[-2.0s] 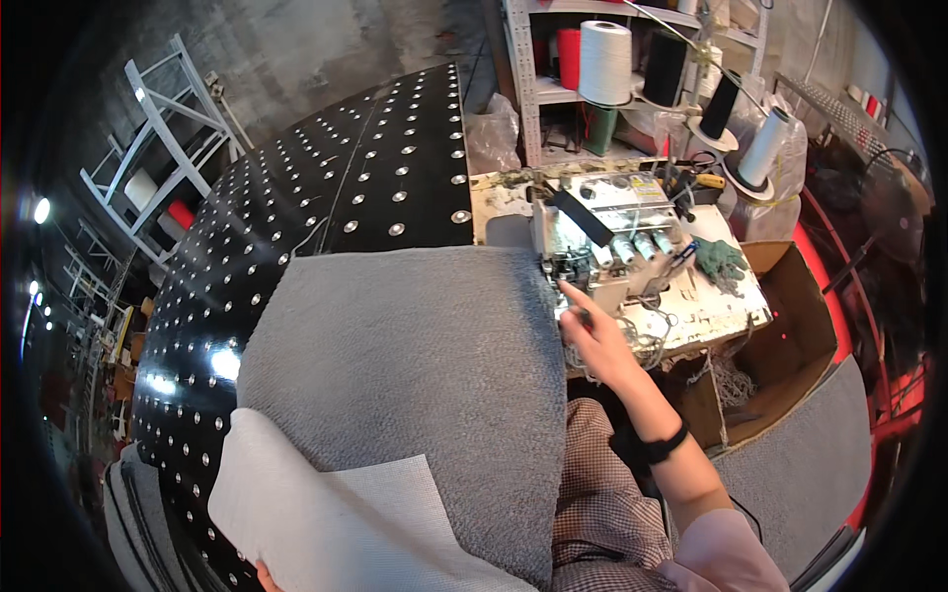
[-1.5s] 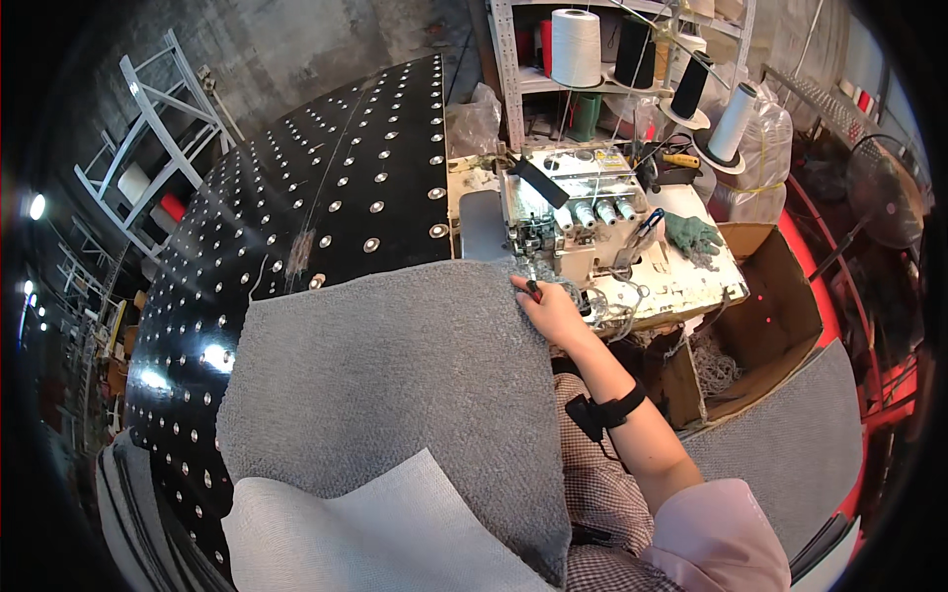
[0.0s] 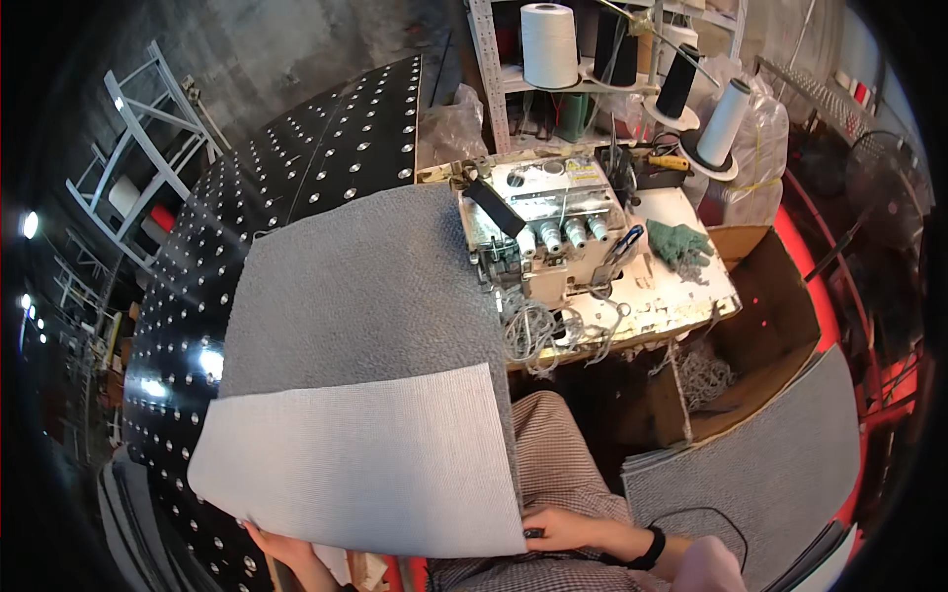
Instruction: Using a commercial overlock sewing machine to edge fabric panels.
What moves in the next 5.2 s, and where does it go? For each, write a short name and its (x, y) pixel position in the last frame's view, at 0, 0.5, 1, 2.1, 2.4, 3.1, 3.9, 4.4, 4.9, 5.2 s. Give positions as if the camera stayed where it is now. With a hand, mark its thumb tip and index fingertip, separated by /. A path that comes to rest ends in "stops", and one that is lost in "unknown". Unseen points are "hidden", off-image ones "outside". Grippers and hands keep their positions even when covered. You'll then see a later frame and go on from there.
grey fabric mat with white backing: (367, 367) (372, 337) (386, 302) (394, 264) (400, 238) (390, 216) (357, 232) (359, 323) (323, 375) (337, 408)
small dark thread snips: (533, 533) hidden hidden (522, 426) (517, 384) (509, 350) (533, 408) (516, 339) (488, 294) (510, 311)
left hand: (245, 521)/(254, 495) (246, 459)/(258, 438) (247, 385)/(262, 370) (290, 310)/(293, 300) (297, 269)/(300, 262) (297, 223)/(298, 218) (314, 246)/(309, 226) (267, 365)/(256, 347) (234, 547)/(227, 537) outside/(240, 583)
right hand: (520, 546)/(505, 537) (524, 553)/(508, 537) (528, 524)/(513, 509) (503, 427)/(512, 391) (498, 381)/(509, 343) (498, 346)/(500, 310) (523, 414)/(529, 376) (498, 336)/(498, 308) (467, 294)/(459, 282) (490, 318)/(482, 301)

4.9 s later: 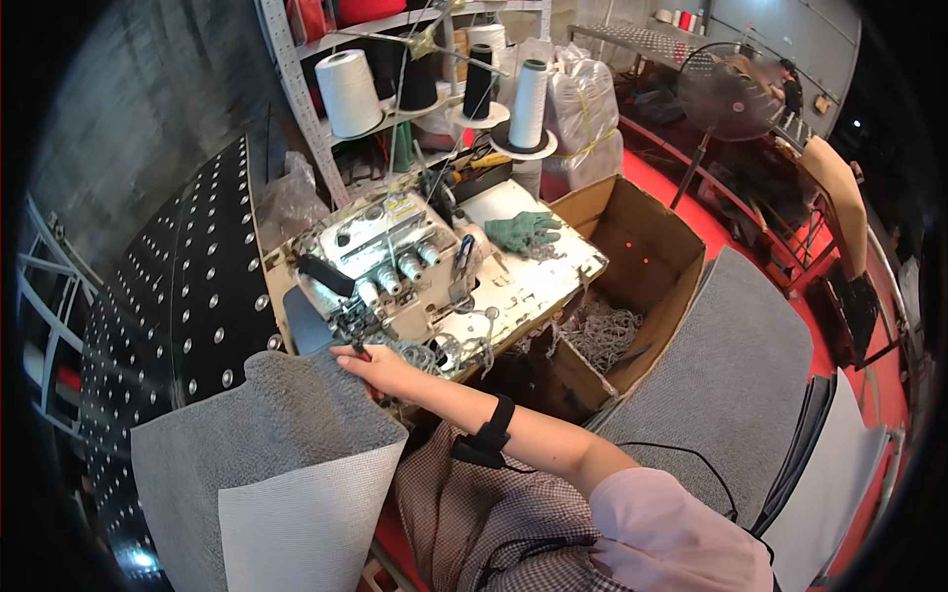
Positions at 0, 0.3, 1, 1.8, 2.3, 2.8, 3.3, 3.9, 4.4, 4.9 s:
grey fabric mat with white backing: (259, 481) (283, 505) (279, 511) (289, 421) (297, 414) (297, 410) (294, 408) (298, 411) (292, 415) (297, 418)
small dark thread snips: (360, 352) (387, 359) (403, 365) hidden hidden hidden hidden hidden hidden hidden
right hand: (342, 360)/(332, 351) (372, 372)/(360, 360) (384, 374)/(372, 362) (425, 498)/(390, 475) (453, 541)/(426, 517) stops

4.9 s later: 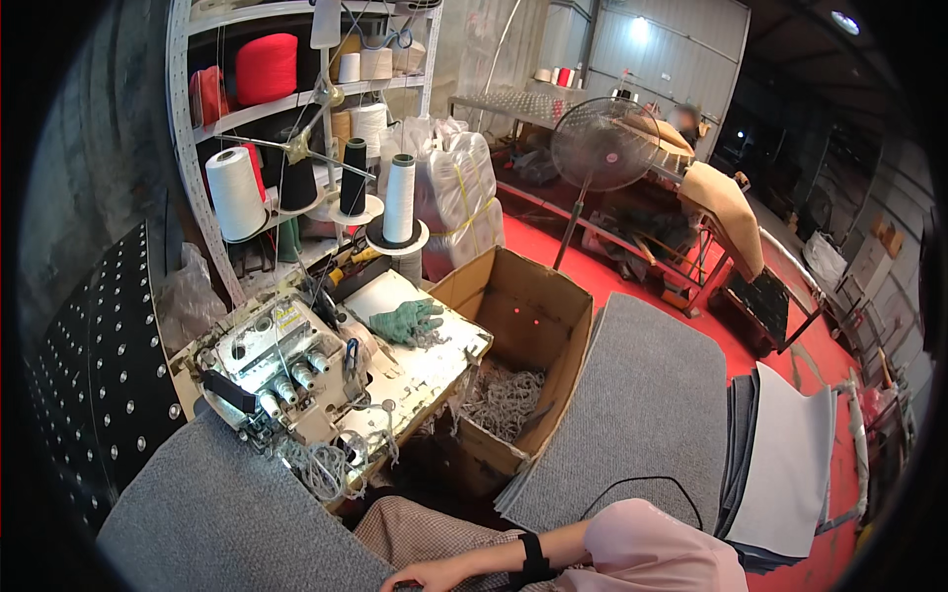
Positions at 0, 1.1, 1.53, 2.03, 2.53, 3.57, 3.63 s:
grey fabric mat with white backing: (230, 525) (222, 561) (201, 526) (180, 495) (164, 452) (148, 456) (147, 461)
small dark thread snips: hidden (376, 546) (340, 514) (324, 494) (317, 479) (389, 479) (395, 473)
right hand: outside (372, 574)/(344, 562) (333, 540)/(310, 527) (314, 501)/(294, 463) (310, 487)/(290, 460) (374, 489)/(358, 472) (378, 484)/(364, 468)

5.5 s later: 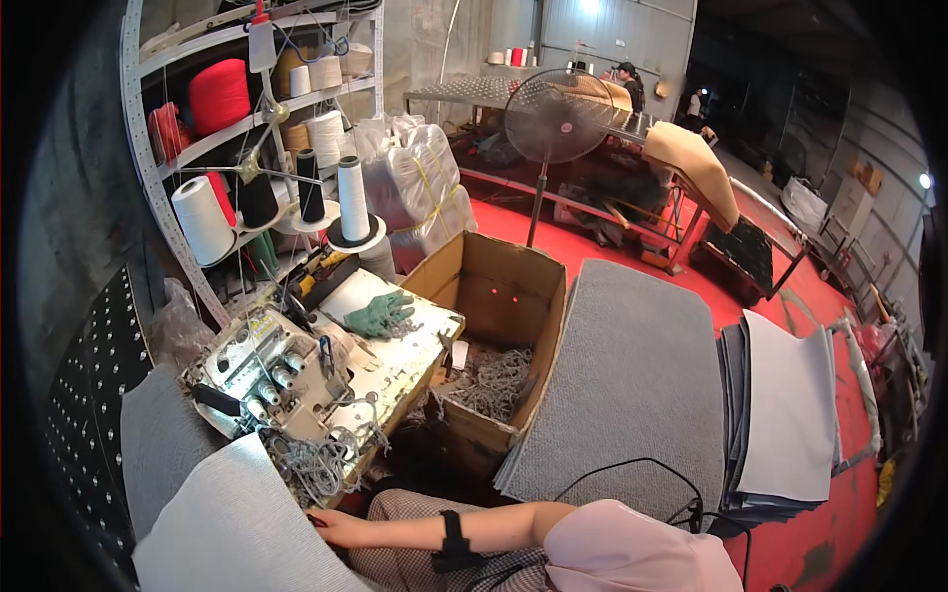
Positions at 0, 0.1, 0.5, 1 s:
grey fabric mat with white backing: (215, 511) (231, 517) outside outside
small dark thread snips: (317, 521) (316, 523) (313, 530) (296, 467)
right hand: (303, 536)/(287, 518) (294, 531)/(279, 517) (302, 539)/(293, 533) (289, 483)/(278, 466)

